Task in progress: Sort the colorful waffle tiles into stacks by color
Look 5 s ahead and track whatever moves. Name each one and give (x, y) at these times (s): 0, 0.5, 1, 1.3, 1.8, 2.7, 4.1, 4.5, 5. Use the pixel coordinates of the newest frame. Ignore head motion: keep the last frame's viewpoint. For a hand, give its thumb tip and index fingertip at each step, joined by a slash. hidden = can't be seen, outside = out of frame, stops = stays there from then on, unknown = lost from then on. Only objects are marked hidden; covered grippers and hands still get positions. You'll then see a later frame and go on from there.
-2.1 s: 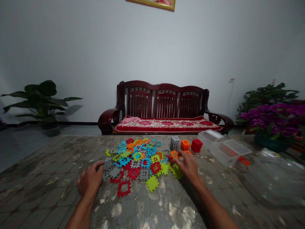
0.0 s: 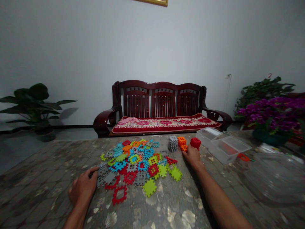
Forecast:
orange waffle tile: (183, 148) (181, 154) (175, 151) (174, 149) (185, 154) (195, 148) (187, 152) stops
right hand: (184, 151)/(187, 148) (181, 158)/(183, 151) (175, 154)/(177, 148) (174, 152)/(177, 148) (186, 158)/(188, 153) (195, 150)/(198, 149) (164, 168)/(161, 157) (152, 175)/(149, 170) (161, 170)/(156, 165)

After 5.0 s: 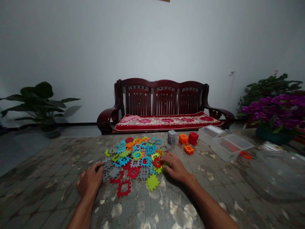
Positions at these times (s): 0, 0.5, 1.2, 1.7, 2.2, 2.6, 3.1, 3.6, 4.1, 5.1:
red square waffle tile: (157, 163) (156, 162) (179, 156) (180, 156) (196, 146) (200, 148) stops
left hand: (101, 165)/(102, 164) (101, 165)/(102, 164) (102, 164)/(103, 164) (101, 164)/(102, 164) (101, 164)/(103, 164) (101, 164)/(103, 164) (102, 165)/(103, 164) (109, 164)/(108, 160) (115, 164)/(115, 157) (116, 149)/(118, 148)
right hand: (163, 166)/(159, 161) (159, 165)/(157, 165) (183, 152)/(180, 152) (180, 160)/(178, 153) (195, 150)/(196, 145) (200, 150)/(200, 147) (205, 150)/(205, 146) (168, 158)/(165, 154) (155, 159)/(152, 154) (164, 156)/(161, 154)

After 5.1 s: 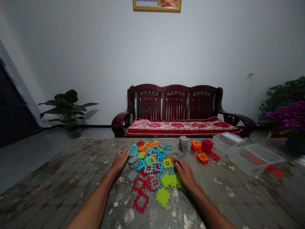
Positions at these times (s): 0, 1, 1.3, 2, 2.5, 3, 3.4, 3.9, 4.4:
pile of colorful waffle tiles: (151, 165) (152, 166) (152, 166) (157, 167) (157, 167) (157, 171) (156, 170) (153, 166) (156, 167)
left hand: (128, 152)/(130, 151) (144, 146)/(143, 146) (146, 147)/(145, 149) (163, 143)/(162, 142) (167, 149)/(166, 146) (166, 160)/(168, 156) (163, 172)/(165, 159) (169, 204)/(172, 178) (142, 158)/(140, 151)
right hand: (176, 163)/(173, 160) (178, 158)/(173, 161) (177, 158)/(174, 163) (180, 158)/(175, 159) (176, 161)/(174, 157) (178, 163)/(175, 157) (178, 161)/(175, 157) (179, 160)/(176, 158) (182, 157)/(177, 155)

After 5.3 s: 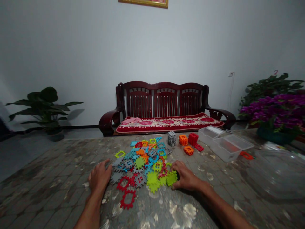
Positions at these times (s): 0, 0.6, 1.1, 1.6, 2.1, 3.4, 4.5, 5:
solid lime green tile: (172, 178) (180, 158) (176, 155) (174, 153) hidden (175, 152) stops
solid lime green tile: (163, 181) (163, 181) (163, 181) (163, 181) (163, 181) hidden (174, 153) (176, 153)
right hand: (172, 189)/(170, 174) (185, 163)/(179, 154) (180, 159)/(177, 157) (178, 157)/(174, 155) (172, 156)/(169, 151) (151, 182)/(150, 179) (175, 159)/(173, 154) (177, 157)/(176, 149)

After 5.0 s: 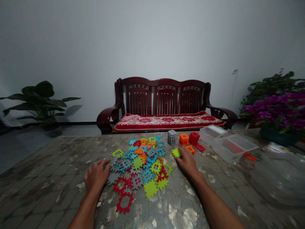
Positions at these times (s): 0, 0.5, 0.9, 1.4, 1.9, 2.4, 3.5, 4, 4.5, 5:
solid lime green tile: (162, 183) (162, 183) (162, 183) (162, 183) (162, 183) (162, 183) (159, 180) (163, 161) (163, 162) (169, 154)
right hand: (177, 157)/(177, 148) (180, 156)/(174, 146) (171, 157)/(171, 149) (174, 154)/(177, 147) (167, 162)/(165, 158) (160, 171)/(158, 171) (160, 190)/(157, 177) (163, 168)/(162, 158) (163, 166)/(165, 156) (169, 157)/(172, 148)

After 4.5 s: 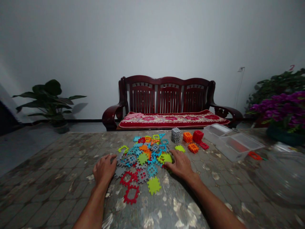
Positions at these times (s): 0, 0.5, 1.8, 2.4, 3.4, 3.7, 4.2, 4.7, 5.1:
solid lime green tile: (167, 158) (173, 151) (179, 147) stops
right hand: (167, 162)/(169, 153) (173, 154)/(176, 146) (179, 152)/(182, 144) (179, 153)/(181, 146) (153, 198)/(155, 179) (153, 199)/(155, 178) (155, 196)/(157, 180) (157, 189)/(157, 175) (154, 192)/(157, 179)

